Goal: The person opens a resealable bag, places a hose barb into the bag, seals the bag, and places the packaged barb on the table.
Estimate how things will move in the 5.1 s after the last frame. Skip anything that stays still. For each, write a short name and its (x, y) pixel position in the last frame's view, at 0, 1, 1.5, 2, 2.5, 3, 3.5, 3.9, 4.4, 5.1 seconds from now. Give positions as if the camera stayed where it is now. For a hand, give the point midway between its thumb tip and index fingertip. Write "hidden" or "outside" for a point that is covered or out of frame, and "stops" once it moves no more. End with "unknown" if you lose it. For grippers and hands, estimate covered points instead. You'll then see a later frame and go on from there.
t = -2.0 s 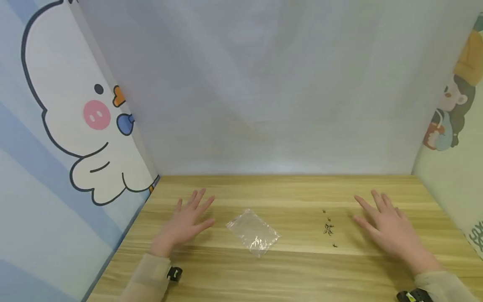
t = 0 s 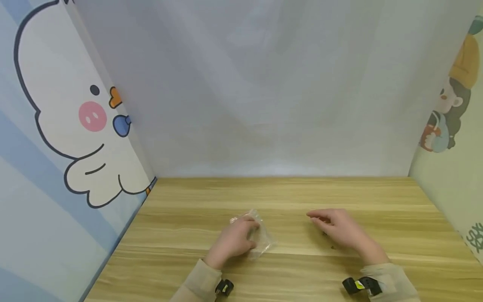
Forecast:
clear resealable plastic bag: (257, 233) (265, 237) (267, 235) (268, 236) (266, 237) (266, 237) (271, 237) (271, 239) stops
left hand: (253, 230) (263, 238) (257, 237) (262, 237) (257, 236) (258, 234) (268, 228) (269, 228) (272, 230) (271, 232)
right hand: (302, 213) (279, 221) (279, 228) (279, 231) (277, 235) (276, 238) (277, 234) (276, 231) (273, 235) (271, 236)

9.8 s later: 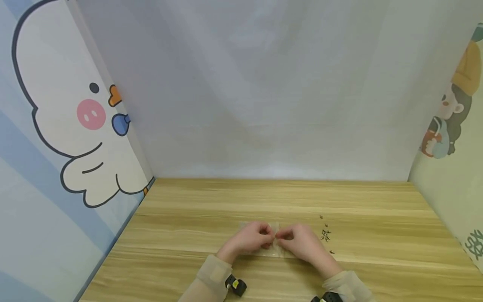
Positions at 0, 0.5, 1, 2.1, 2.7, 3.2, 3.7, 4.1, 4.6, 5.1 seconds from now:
right hand: (272, 235) (271, 233) (271, 233) (271, 234) (267, 233) (267, 237) (265, 236) (263, 237) (283, 227) (317, 242)

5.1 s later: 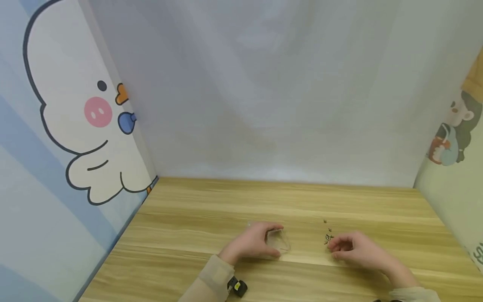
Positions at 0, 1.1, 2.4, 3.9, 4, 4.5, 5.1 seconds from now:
small dark hose barb: (336, 257) (336, 257) (334, 258) (298, 244) (293, 244) (280, 242) (277, 242)
right hand: (321, 247) (325, 252) (326, 253) (292, 240) (288, 240) (276, 239) (273, 237)

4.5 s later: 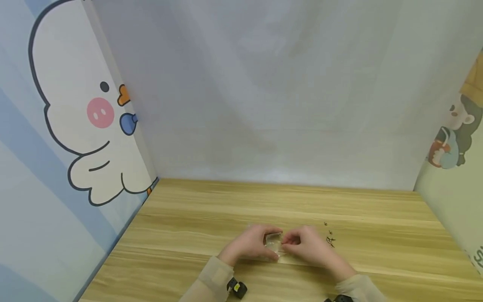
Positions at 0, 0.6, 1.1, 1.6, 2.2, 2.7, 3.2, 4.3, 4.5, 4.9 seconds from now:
right hand: (277, 241) (274, 239) (274, 239) (276, 239) (280, 237) (290, 237) (310, 234) (323, 242) (324, 244) (328, 246)

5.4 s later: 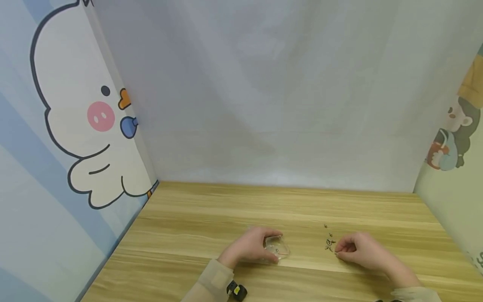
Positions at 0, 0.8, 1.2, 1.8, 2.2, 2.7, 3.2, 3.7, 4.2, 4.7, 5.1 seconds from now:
small dark hose barb: (336, 252) (318, 246) (298, 246) (282, 245) (279, 244) (279, 245) (283, 251) stops
right hand: (328, 249) (312, 242) (293, 242) (277, 242) (275, 241) (275, 242) (276, 241) (278, 240) (282, 238) (291, 237) (304, 235)

